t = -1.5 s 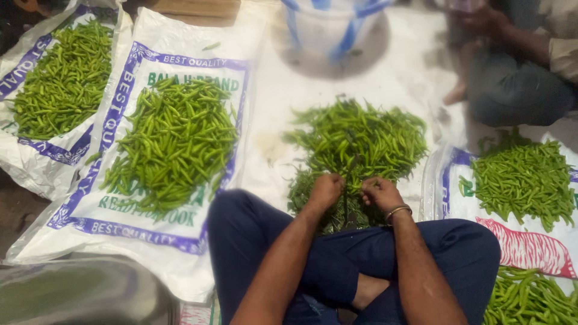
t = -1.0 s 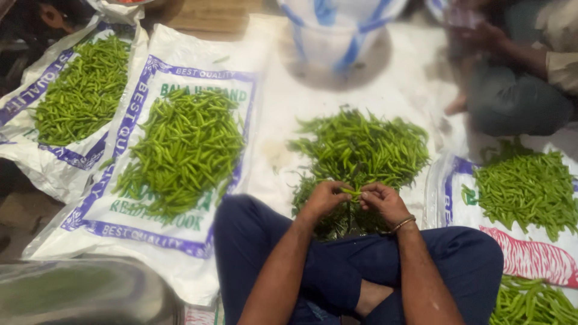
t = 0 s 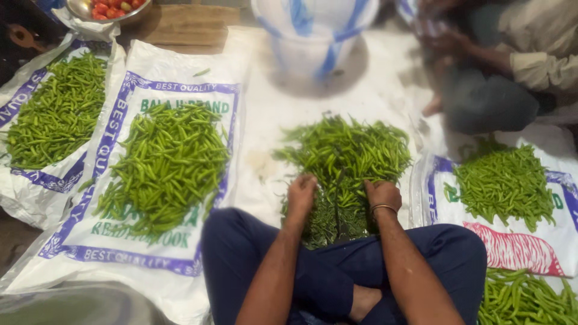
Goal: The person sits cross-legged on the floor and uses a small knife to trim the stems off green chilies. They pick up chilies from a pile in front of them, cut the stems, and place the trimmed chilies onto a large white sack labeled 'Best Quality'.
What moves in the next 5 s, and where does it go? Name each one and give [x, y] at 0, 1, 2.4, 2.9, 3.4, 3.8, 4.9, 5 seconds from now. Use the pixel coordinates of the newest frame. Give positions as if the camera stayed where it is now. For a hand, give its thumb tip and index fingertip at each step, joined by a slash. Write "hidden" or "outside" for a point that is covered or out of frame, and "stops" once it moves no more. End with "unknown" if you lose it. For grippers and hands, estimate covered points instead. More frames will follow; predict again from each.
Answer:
green chili: hidden hidden [383, 184] [359, 193] [351, 194] [348, 191] hidden hidden
left hand: [312, 181]/[311, 180] [341, 191]/[340, 188] [329, 193]/[328, 190] [334, 191]/[332, 188] [339, 205]/[336, 198] [341, 193]/[341, 188] [315, 177]/[312, 176] [318, 179]/[316, 179]
right hand: [365, 183]/[373, 190] [355, 193]/[354, 191] [397, 182]/[400, 179] [375, 187]/[374, 188] [370, 191]/[368, 192] [357, 192]/[356, 191] [400, 183]/[405, 182] [405, 181]/[408, 181]

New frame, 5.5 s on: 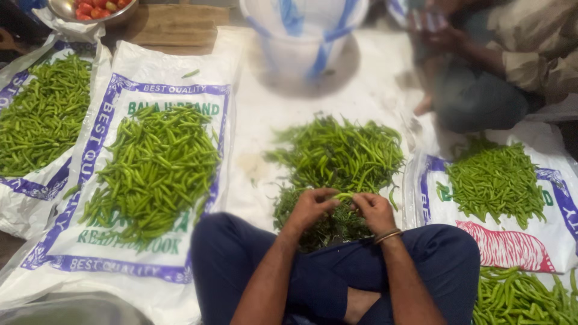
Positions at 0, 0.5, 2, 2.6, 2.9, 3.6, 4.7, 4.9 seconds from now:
green chili: hidden hidden [309, 175] [337, 191] [336, 191] [333, 199] hidden hidden
left hand: [337, 201]/[336, 191] [309, 179]/[314, 182] [292, 168]/[299, 169] [322, 187]/[320, 187] [325, 192]/[324, 193] [326, 199]/[320, 200] [318, 185]/[317, 185] [323, 190]/[322, 187]
right hand: [355, 196]/[351, 200] [391, 159]/[395, 162] [324, 190]/[322, 179] [347, 191]/[347, 186] [345, 191]/[347, 187] [340, 198]/[339, 197] [351, 193]/[350, 190] [349, 193]/[348, 190]

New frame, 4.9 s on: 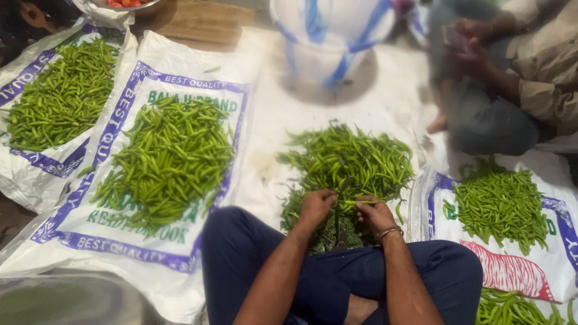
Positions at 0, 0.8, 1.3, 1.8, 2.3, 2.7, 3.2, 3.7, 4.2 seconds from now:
green chili: [357, 202] [355, 203] [356, 202] [344, 202] hidden hidden hidden hidden hidden
left hand: [333, 196]/[332, 193] [333, 200]/[333, 198] [341, 199]/[337, 205] [343, 206]/[340, 198] [281, 167]/[276, 165] [315, 178]/[317, 180] [312, 183]/[313, 187] [317, 187]/[316, 187] [328, 189]/[326, 186]
right hand: [358, 203]/[358, 200] [359, 202]/[359, 199] [364, 202]/[362, 199] [360, 203]/[359, 201] [412, 190]/[414, 192] [357, 213]/[350, 207] [396, 197]/[400, 192] [388, 206]/[388, 210] [394, 199]/[391, 199]

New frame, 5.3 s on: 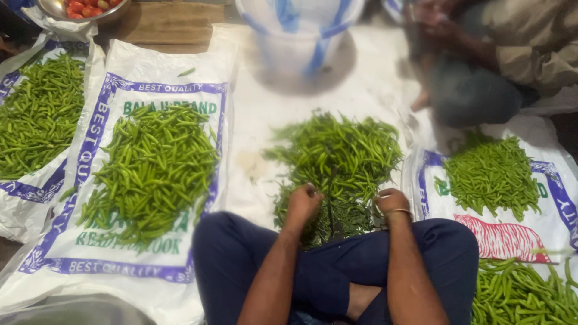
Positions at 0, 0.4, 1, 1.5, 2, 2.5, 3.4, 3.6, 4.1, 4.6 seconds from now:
left hand: [322, 193]/[315, 187] [321, 190]/[317, 187] [324, 183]/[323, 184] [332, 191]/[329, 195] [307, 193]/[305, 191] [323, 196]/[320, 193] [286, 194]/[287, 195] [299, 196]/[295, 196] [340, 197]/[338, 195] [318, 201]/[318, 203]
right hand: [377, 198]/[380, 195] [378, 178]/[375, 177] [351, 191]/[343, 183] [345, 192]/[343, 194] [374, 182]/[369, 180] [351, 198]/[353, 191] [379, 185]/[382, 185] [365, 196]/[377, 202] [356, 192]/[350, 190] [344, 197]/[345, 194]

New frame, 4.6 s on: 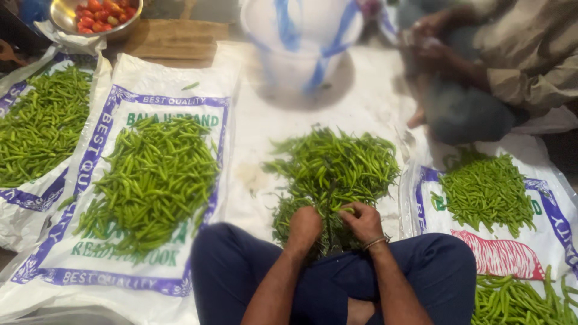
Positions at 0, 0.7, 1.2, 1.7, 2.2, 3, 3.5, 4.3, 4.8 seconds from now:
green chili: hidden hidden [354, 201] [340, 207] [330, 216] hidden hidden hidden hidden
left hand: [316, 215]/[316, 217] [313, 220]/[309, 221] [308, 203]/[306, 203] [322, 203]/[322, 201] [335, 225]/[335, 213] [275, 185]/[278, 183] [341, 208]/[339, 199] [321, 200]/[319, 202] [317, 203]/[317, 201]
right hand: [343, 212]/[343, 209] [343, 201]/[345, 193] [370, 200]/[366, 200] [351, 208]/[350, 208] [342, 218]/[340, 216] [369, 196]/[366, 190] [355, 204]/[354, 196] [362, 216]/[357, 213] [393, 206]/[387, 202]

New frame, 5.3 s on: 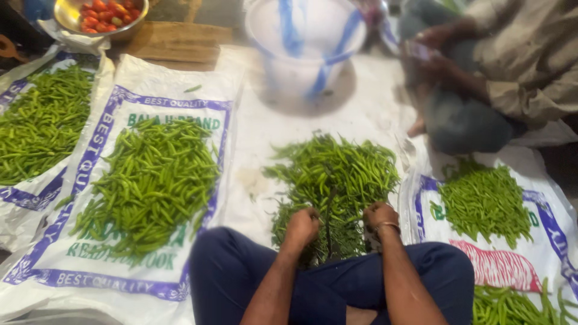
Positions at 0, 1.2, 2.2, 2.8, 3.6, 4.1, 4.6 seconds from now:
green chili: hidden hidden [346, 225] [334, 213] hidden hidden hidden
left hand: [316, 220]/[317, 215] [317, 206]/[317, 206] [335, 216]/[335, 215] [326, 209]/[327, 211] [316, 219]/[313, 221] [331, 223]/[327, 215] [322, 211]/[316, 213]
right hand: [366, 211]/[370, 210] [407, 211]/[401, 207] [345, 219]/[339, 219] [342, 214]/[339, 211] [345, 216]/[345, 214] [340, 218]/[338, 215] [343, 215]/[344, 213]

